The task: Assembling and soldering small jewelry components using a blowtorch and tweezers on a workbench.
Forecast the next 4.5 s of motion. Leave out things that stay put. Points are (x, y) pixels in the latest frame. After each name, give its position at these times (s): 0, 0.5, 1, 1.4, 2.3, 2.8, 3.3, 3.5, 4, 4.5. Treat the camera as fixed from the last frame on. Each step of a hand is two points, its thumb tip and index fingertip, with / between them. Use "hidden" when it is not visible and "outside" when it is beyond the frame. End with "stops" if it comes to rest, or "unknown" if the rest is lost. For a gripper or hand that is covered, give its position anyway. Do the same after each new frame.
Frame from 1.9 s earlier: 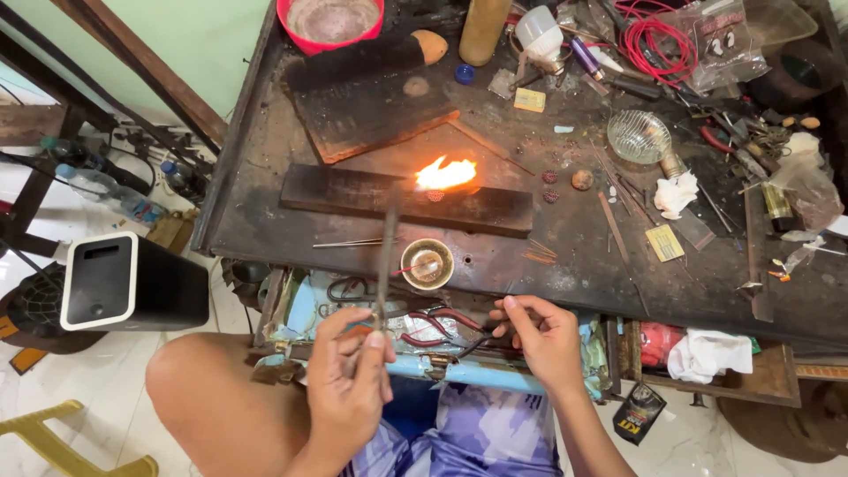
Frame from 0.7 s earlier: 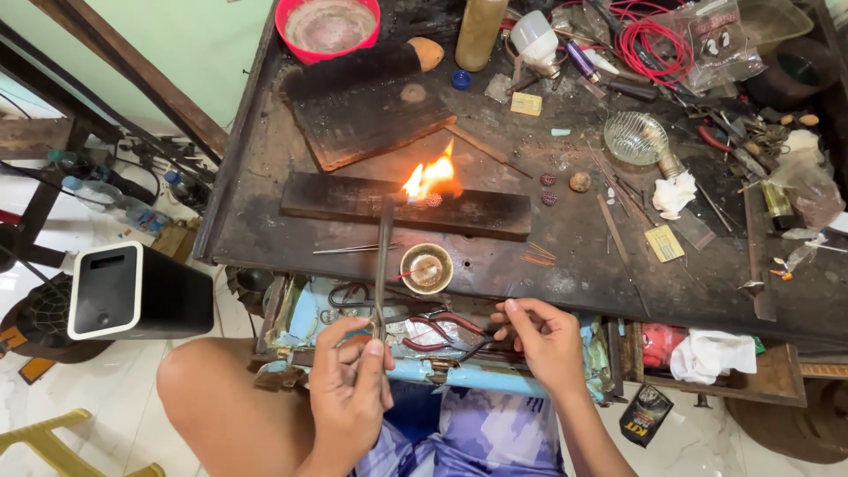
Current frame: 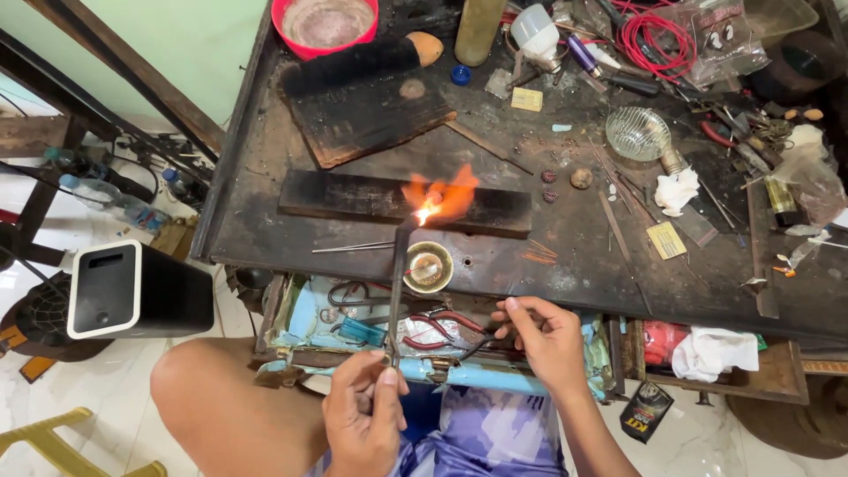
metal blowtorch with black hose: (394, 322) (413, 315) (337, 297) (359, 312) (373, 320) (325, 272) (470, 330) (473, 310) (470, 328) (469, 318)
left hand: (389, 376)/(384, 355) (403, 368)/(401, 343) (338, 347)/(326, 328) (361, 359)/(349, 340) (373, 369)/(360, 350) (324, 311)/(312, 290) (448, 387)/(465, 359) (462, 361)/(477, 333) (444, 389)/(459, 366) (452, 370)/(469, 345)

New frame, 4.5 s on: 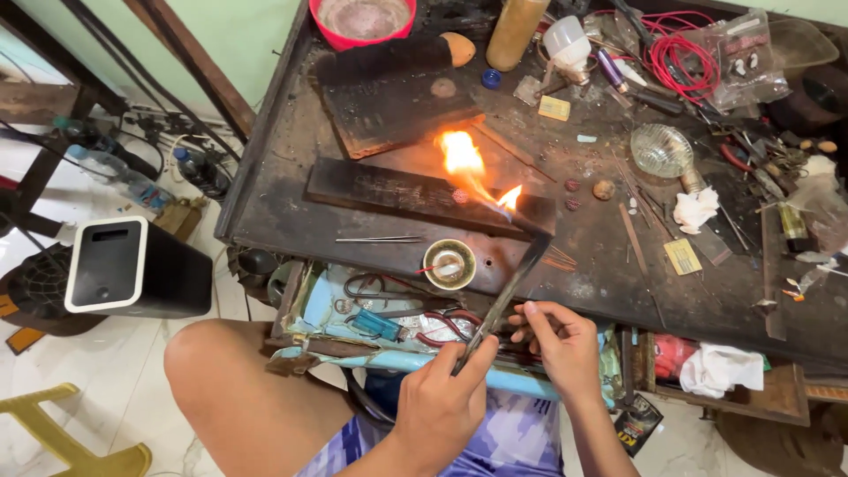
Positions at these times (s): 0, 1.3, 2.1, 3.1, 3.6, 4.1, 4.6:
metal blowtorch with black hose: (490, 318) (393, 314) (359, 292) (357, 295) (369, 287) (336, 280) (365, 285)
left hand: (469, 368)/(490, 344) (387, 356)/(377, 336) (357, 339)/(344, 316) (360, 336)/(347, 314) (361, 333)/(350, 309) (339, 327)/(324, 304) (356, 329)/(346, 305)

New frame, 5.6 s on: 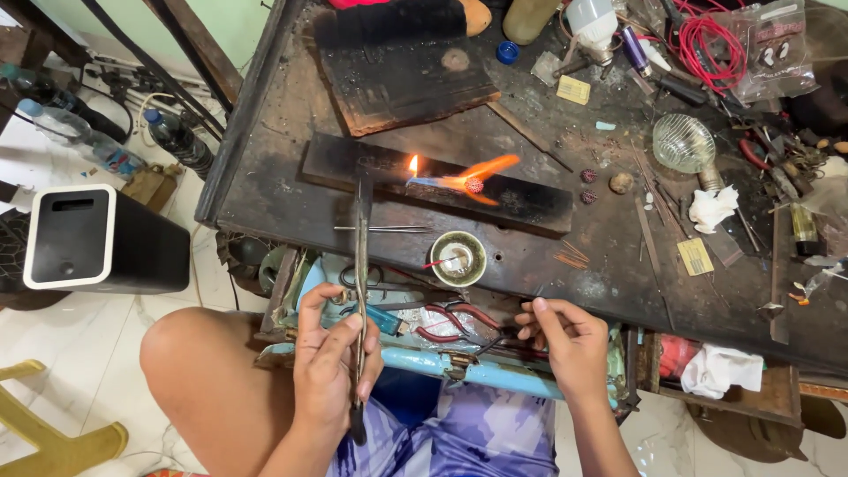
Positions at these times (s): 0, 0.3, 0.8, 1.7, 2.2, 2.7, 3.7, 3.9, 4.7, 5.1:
left hand: (354, 320)/(345, 295) (349, 320)/(340, 294) (341, 318)/(327, 292) (352, 313)/(340, 289) (354, 314)/(344, 287) (352, 313)/(339, 288) (356, 313)/(346, 286) (343, 318)/(331, 291) (353, 311)/(343, 286) (357, 311)/(347, 286)

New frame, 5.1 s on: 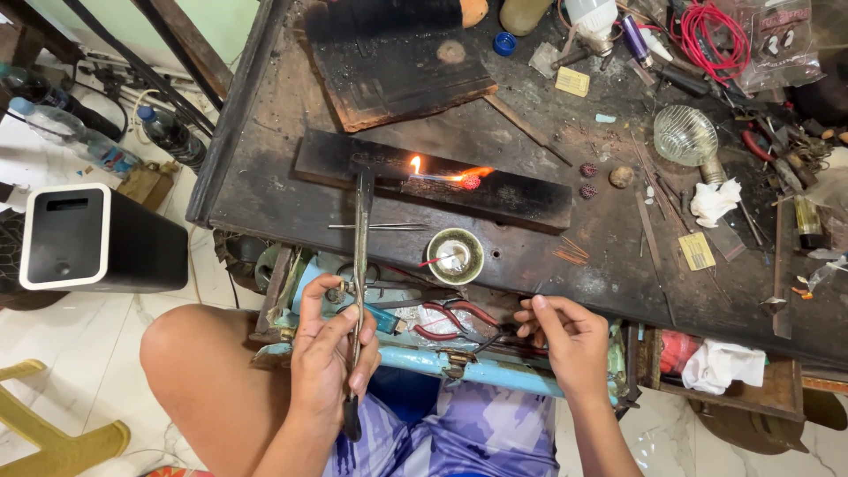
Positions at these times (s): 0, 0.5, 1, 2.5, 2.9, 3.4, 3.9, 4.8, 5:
metal blowtorch with black hose: (360, 264) (352, 263) (364, 264) (504, 313) (513, 302) (530, 307) (530, 312) (527, 303) (526, 300)
left hand: (353, 310)/(342, 285) (345, 312)/(333, 286) (355, 310)/(346, 284) (474, 382)/(497, 354) (491, 370)/(519, 335) (513, 374)/(538, 341) (512, 377)/(534, 347) (507, 368)/(532, 338) (505, 369)/(534, 335)

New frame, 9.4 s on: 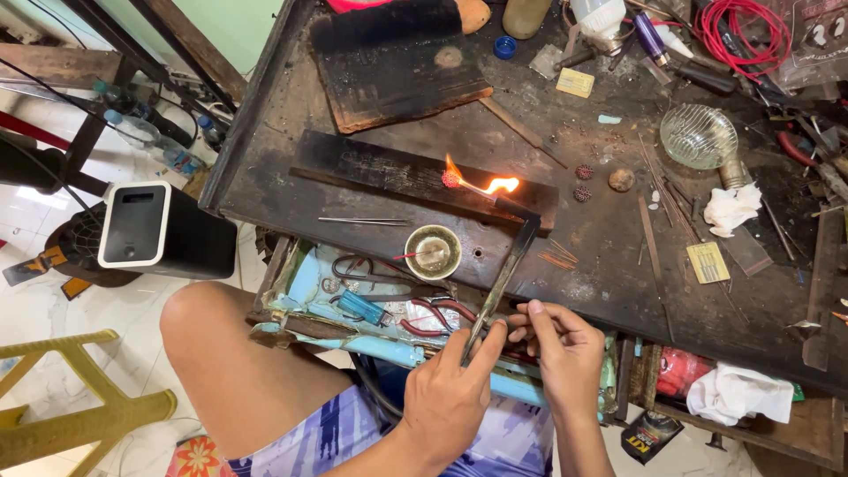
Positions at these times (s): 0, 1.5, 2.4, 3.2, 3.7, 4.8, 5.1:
metal blowtorch with black hose: (494, 295) (498, 299) (496, 297) (493, 294) (489, 292) (30, 140) outside
left hand: (469, 363)/(499, 328) (470, 364)/(502, 331) (467, 363)/(500, 328) (468, 360)/(498, 325) (464, 357)/(496, 321) (107, 252)/(78, 220) outside/(16, 95)

